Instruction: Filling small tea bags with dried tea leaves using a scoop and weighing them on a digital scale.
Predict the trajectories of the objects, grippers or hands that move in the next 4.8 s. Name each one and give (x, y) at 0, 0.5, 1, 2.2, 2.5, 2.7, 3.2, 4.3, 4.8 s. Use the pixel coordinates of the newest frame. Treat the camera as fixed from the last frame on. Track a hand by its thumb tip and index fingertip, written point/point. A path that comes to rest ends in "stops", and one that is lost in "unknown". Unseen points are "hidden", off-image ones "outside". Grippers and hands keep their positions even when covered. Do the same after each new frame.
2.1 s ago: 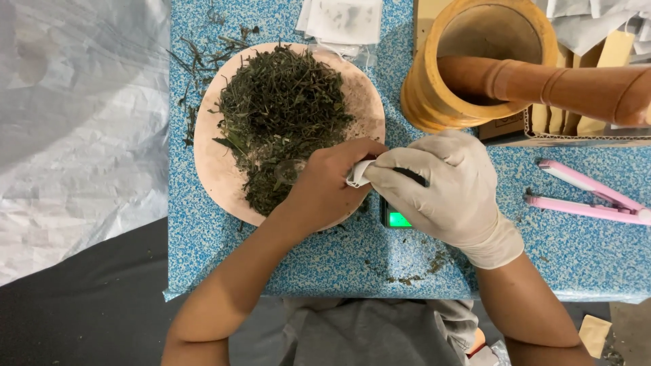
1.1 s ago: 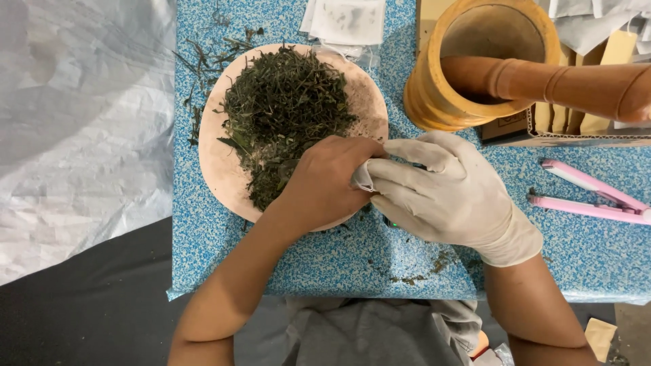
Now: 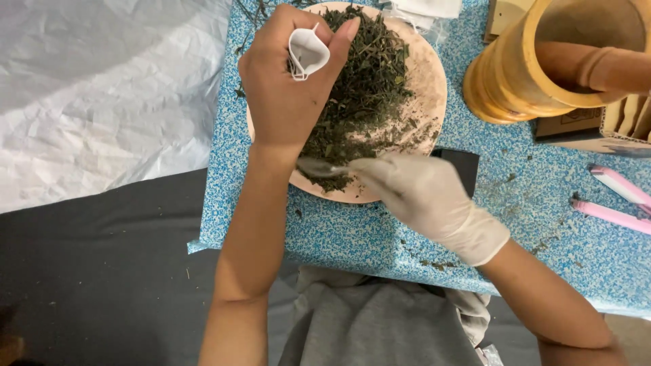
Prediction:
white drawstring tea bag: (308, 52) (300, 50) (305, 51) (356, 74) (386, 99) (389, 102) (398, 110) (340, 59) (324, 53)
clear plastic spoon: (328, 168) (345, 186) (372, 169) (420, 143) (450, 105) (439, 101) (426, 104) (426, 128) (373, 137)
left hand: (349, 32)/(326, 50) (342, 26)/(317, 47) (346, 31)/(322, 49) (391, 68)/(373, 61) (398, 113)/(398, 78) (393, 117)/(401, 79) (397, 108)/(403, 90) (383, 51)/(373, 49) (369, 41)/(355, 45)
right hand: (359, 179)/(351, 163) (384, 197)/(374, 179) (403, 181)/(391, 165) (449, 151)/(438, 134) (488, 116)/(487, 97) (481, 105)/(484, 96) (492, 84)/(475, 104) (492, 108)/(492, 128) (395, 135)/(393, 124)

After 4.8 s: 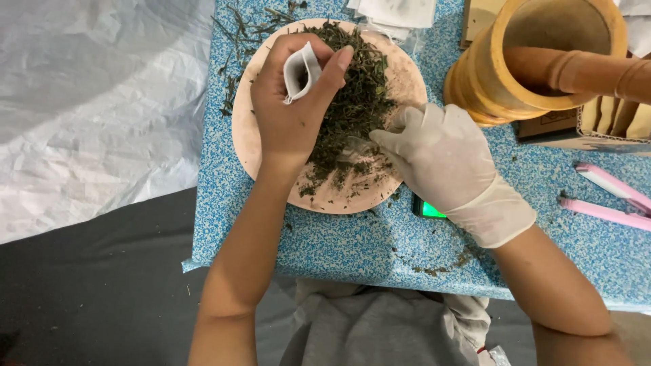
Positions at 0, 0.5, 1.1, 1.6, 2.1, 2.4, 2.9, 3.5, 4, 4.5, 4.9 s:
white drawstring tea bag: (301, 73) (349, 94) (374, 108) (311, 69) (304, 71) (303, 69) (329, 77) (367, 103) (321, 73) (294, 65) (279, 58)
clear plastic spoon: (361, 147) (410, 143) (402, 100) (391, 136) (396, 130) (375, 132) (395, 137) (401, 90) (424, 58) (386, 139) (361, 151)
left hand: (344, 60)/(332, 64) (381, 86)/(361, 85) (392, 114)/(382, 89) (356, 60)/(346, 63) (344, 58)/(336, 61) (342, 59)/(336, 59) (366, 69)/(353, 70) (376, 110)/(374, 76) (366, 65)/(358, 65) (335, 58)/(331, 59) (315, 42)/(310, 55)
right hand: (382, 144)/(379, 134) (455, 146)/(445, 129) (441, 71)/(482, 93) (419, 118)/(446, 129) (420, 114)/(438, 124) (396, 134)/(399, 122) (438, 146)/(426, 126) (464, 60)/(458, 82) (462, 63)/(464, 48) (417, 143)/(422, 145) (383, 151)/(387, 143)

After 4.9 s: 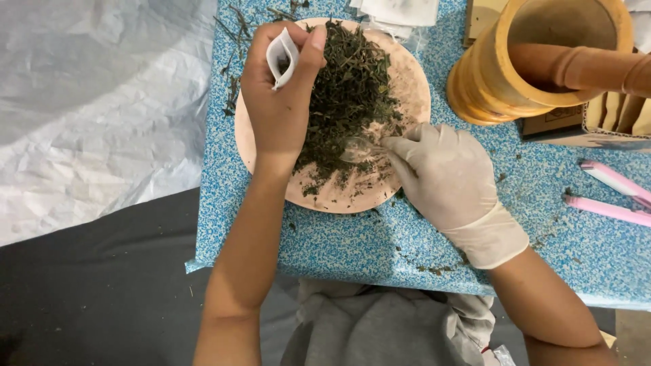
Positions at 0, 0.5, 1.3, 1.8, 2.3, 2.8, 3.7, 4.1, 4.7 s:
white drawstring tea bag: (282, 58) (346, 87) (363, 95) (329, 86) (375, 143) (431, 116) (448, 125) (481, 158) (479, 164)
clear plastic spoon: (364, 150) (419, 122) (419, 68) (366, 130) (369, 134) stops
left hand: (318, 41)/(313, 54) (380, 78)/(366, 85) (396, 91)/(379, 96) (326, 49)/(361, 29) (402, 128)/(435, 87) (401, 106)/(410, 93) (439, 146)/(441, 113) (451, 167)/(454, 153) (435, 125)/(450, 111)
right hand: (386, 150)/(389, 143) (472, 134)/(464, 112) (460, 81)/(466, 67) (369, 186)/(376, 133) (402, 131)/(408, 124) (454, 114)/(462, 103) (453, 123)/(460, 112) (488, 159)/(489, 160) (523, 150)/(520, 142)

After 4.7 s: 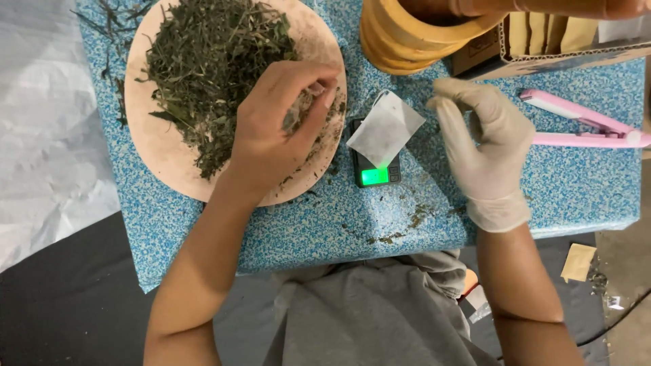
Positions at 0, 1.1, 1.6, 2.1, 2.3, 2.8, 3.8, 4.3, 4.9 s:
white drawstring tea bag: hidden hidden hidden hidden hidden hidden (289, 74) (315, 89) (299, 104)
left hand: (330, 94)/(339, 75) (363, 120)/(371, 90) (318, 83)/(321, 53) (180, 22)/outside (168, 34)/(156, 4) (169, 23)/outside (295, 76)/(280, 69) (314, 103)/(315, 86) (327, 109)/(328, 69)
right hand: (442, 99)/(438, 90) (402, 121)/(417, 121) unknown

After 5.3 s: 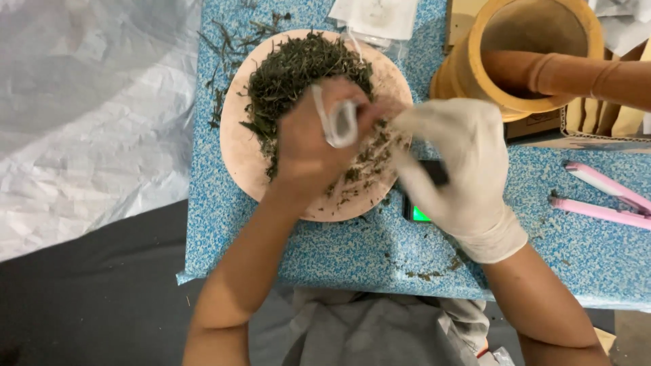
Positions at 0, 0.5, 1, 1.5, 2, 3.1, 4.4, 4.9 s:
white drawstring tea bag: (342, 123) (262, 96) (253, 94) (255, 95) (276, 92) (361, 114) (255, 80) (326, 98)
clear plastic spoon: (359, 139) (363, 136) (329, 181) (339, 170) (351, 163) (377, 116) (348, 152) (404, 115)
left hand: (387, 101)/(367, 113) (305, 71)/(291, 77) (297, 69)/(284, 76) (297, 70)/(286, 79) (315, 70)/(306, 76) (375, 123)/(366, 102) (299, 65)/(295, 77) (358, 91)/(347, 92)
right hand: (396, 138)/(391, 127) (367, 159)/(391, 189) (378, 193)/(373, 198) (368, 174)/(376, 166) (376, 169)/(373, 155) (441, 94)/(448, 143) (366, 156)/(369, 142) (448, 127)/(449, 101)

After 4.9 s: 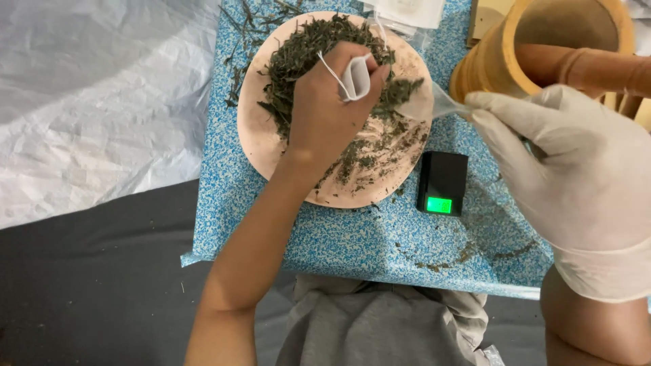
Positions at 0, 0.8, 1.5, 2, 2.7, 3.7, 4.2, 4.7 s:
white drawstring tea bag: (356, 78) (366, 87) (343, 81) (426, 143) (465, 162) (458, 166) hidden hidden
clear plastic spoon: (431, 102) (397, 73) (369, 123) stops
left hand: (388, 74)/(375, 75) (383, 86)/(364, 95) (351, 51)/(389, 20) (426, 129)/(439, 58) (430, 121)/(448, 98) (433, 124)/(450, 109) (424, 111)/(440, 95) (351, 39)/(357, 9)
right hand: (477, 114)/(479, 88) (450, 60)/(439, 54) (380, 146)/(388, 115) (443, 141)/(439, 132) (523, 145)/(519, 135) (446, 155)/(459, 134) unknown

